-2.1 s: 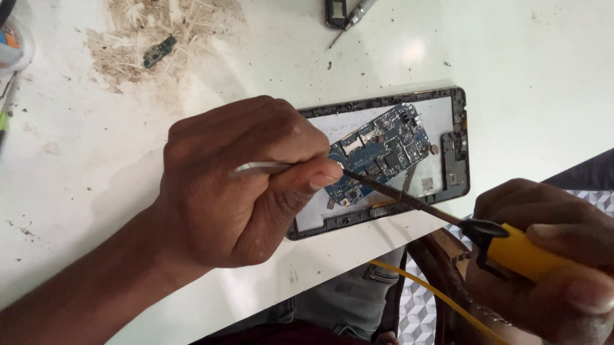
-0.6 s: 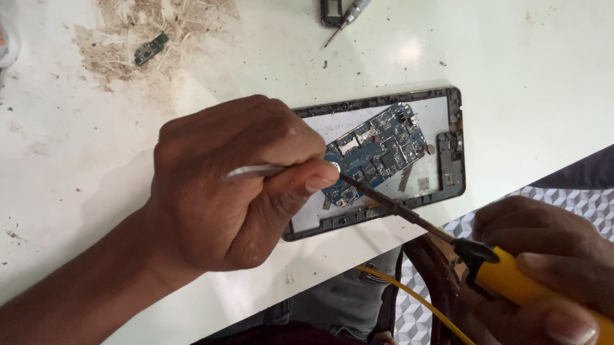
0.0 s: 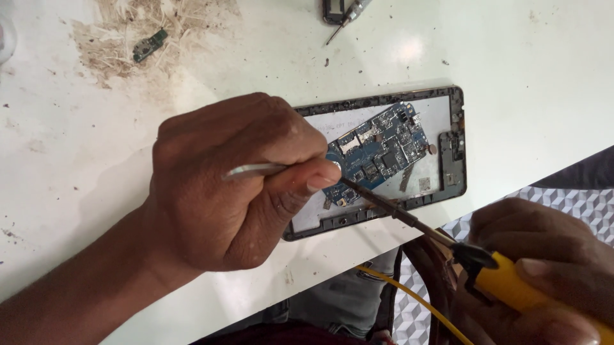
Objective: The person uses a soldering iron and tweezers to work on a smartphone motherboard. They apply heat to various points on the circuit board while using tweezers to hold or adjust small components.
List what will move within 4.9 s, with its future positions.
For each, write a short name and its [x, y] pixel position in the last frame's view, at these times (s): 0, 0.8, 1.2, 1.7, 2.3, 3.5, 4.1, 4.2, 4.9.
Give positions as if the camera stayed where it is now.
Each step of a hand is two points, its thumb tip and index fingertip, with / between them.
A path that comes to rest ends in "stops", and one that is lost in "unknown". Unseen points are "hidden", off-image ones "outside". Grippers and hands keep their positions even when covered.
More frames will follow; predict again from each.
right hand: [498, 277]/[493, 255] [449, 290]/[508, 251] [448, 274]/[490, 244] [479, 302]/[500, 259] [490, 302]/[492, 264] [481, 312]/[507, 262] [459, 299]/[500, 257] stops

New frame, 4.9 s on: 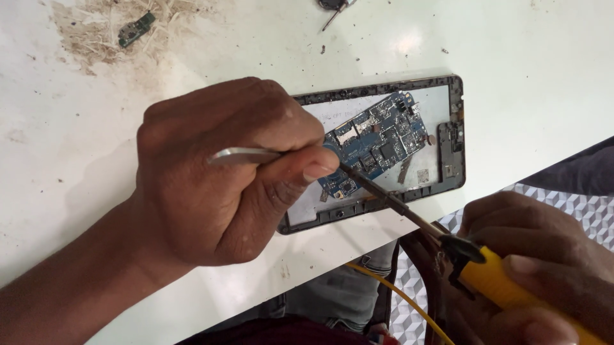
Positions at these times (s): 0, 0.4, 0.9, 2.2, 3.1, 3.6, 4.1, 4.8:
yellow-handled soldering iron: [460, 250] [456, 257] [452, 264] [457, 267] [463, 258] [464, 266] [456, 275] [458, 268]
right hand: [461, 294]/[502, 253] [491, 291]/[479, 258] [476, 302]/[474, 266] [469, 310]/[491, 269] [503, 291]/[498, 265] [495, 284]/[480, 261] [482, 291]/[463, 265] [483, 294]/[470, 264]

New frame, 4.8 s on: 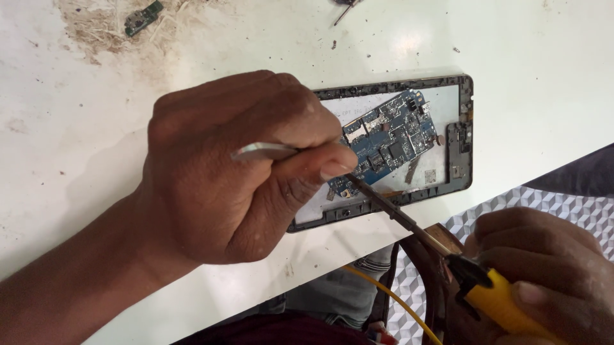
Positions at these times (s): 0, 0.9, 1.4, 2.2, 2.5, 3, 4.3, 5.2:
right hand: [491, 299]/[480, 268] [505, 289]/[483, 269] [495, 295]/[481, 263] [502, 278]/[479, 268] [497, 288]/[484, 261] [495, 301]/[492, 266] [507, 286]/[494, 259] [473, 309]/[498, 273]

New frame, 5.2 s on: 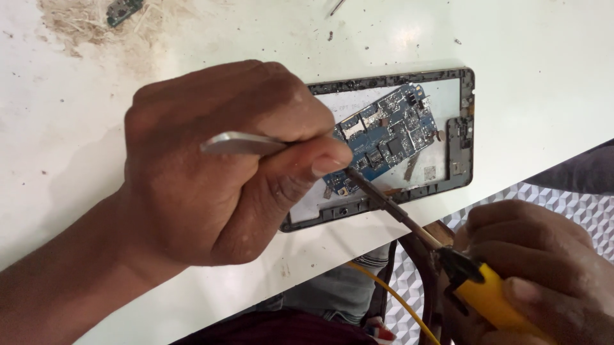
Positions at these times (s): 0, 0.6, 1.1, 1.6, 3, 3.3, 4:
yellow-handled soldering iron: [459, 266] [470, 272] [473, 265] [465, 268] [472, 274] [474, 277] [483, 275]
left hand: [352, 144]/[304, 154] [353, 145]/[308, 151] [351, 148]/[311, 151] [355, 150]/[312, 152] [337, 143]/[307, 152] stops
right hand: [473, 308]/[499, 273] [484, 293]/[480, 262] [519, 281]/[487, 258] [506, 276]/[472, 262] [498, 288]/[480, 270] [504, 310]/[489, 274] [530, 282]/[488, 277]

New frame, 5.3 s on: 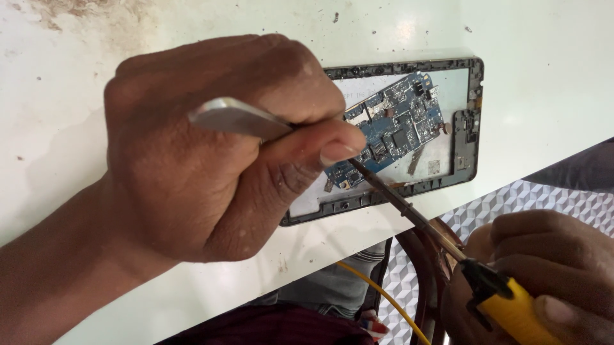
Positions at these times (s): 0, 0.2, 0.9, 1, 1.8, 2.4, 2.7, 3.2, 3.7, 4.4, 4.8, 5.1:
yellow-handled soldering iron: [483, 280] [481, 281] [474, 282] [472, 280] [482, 270] [487, 267] [487, 272] [481, 275] [482, 269] [477, 275] [453, 280] [443, 283]
metal tweezers: [287, 128] [289, 130] [286, 133] [284, 132] [286, 131] [283, 127] [283, 127] [284, 130] [287, 131] [293, 134] [283, 152] [273, 158]
left hand: [343, 133]/[302, 148] [343, 136]/[303, 151] [330, 142]/[298, 153] [329, 142]/[298, 153] [321, 138]/[298, 150] [322, 136]/[293, 147] [322, 135]/[295, 148] [315, 137]/[296, 149] [327, 138]/[294, 152] [352, 134]/[302, 145] [345, 153]/[307, 155] [343, 159]/[299, 161]
right hand: [531, 288]/[489, 283] [527, 290]/[485, 284] [507, 298]/[484, 273] [516, 302]/[485, 275] [514, 271]/[482, 275] [516, 272]/[492, 274] [514, 284]/[489, 274] [525, 282]/[484, 271] [486, 267]/[474, 262] [517, 290]/[488, 266] [482, 293]/[461, 267] [465, 284]/[455, 269]

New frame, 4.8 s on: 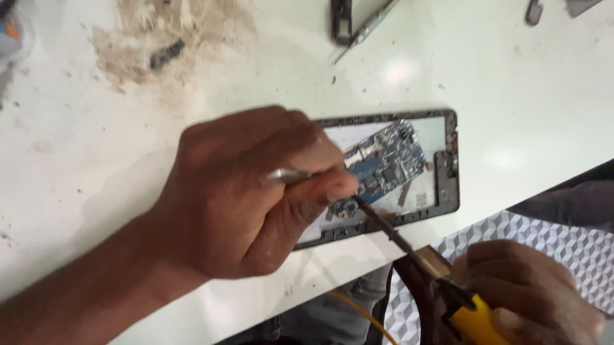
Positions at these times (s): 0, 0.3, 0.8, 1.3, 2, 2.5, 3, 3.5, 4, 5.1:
yellow-handled soldering iron: [452, 296] [442, 298] [434, 293] [461, 305] [541, 207] [510, 209] [502, 248] [500, 210] [505, 211] [496, 210]
metal tweezers: [309, 176] [301, 180] [291, 181] [291, 179] [292, 157] [286, 155] [259, 154] [276, 147] [281, 145] [272, 144]
left hand: [353, 176]/[325, 179] [352, 181]/[320, 183] [344, 179]/[311, 187] [346, 173]/[313, 180] [345, 152]/[322, 165] [331, 147]/[318, 149] [305, 133]/[296, 156] [329, 136]/[310, 155] [338, 137]/[314, 155] [331, 133]/[312, 145]
right hand: [478, 308]/[459, 285] [462, 297]/[452, 285] [454, 300]/[451, 290] [484, 309]/[478, 292] [545, 249]/[567, 195] [498, 281]/[537, 252] [550, 306]/[562, 264] [593, 222]/[533, 214] [573, 226]/[553, 208] [553, 233]/[547, 205]

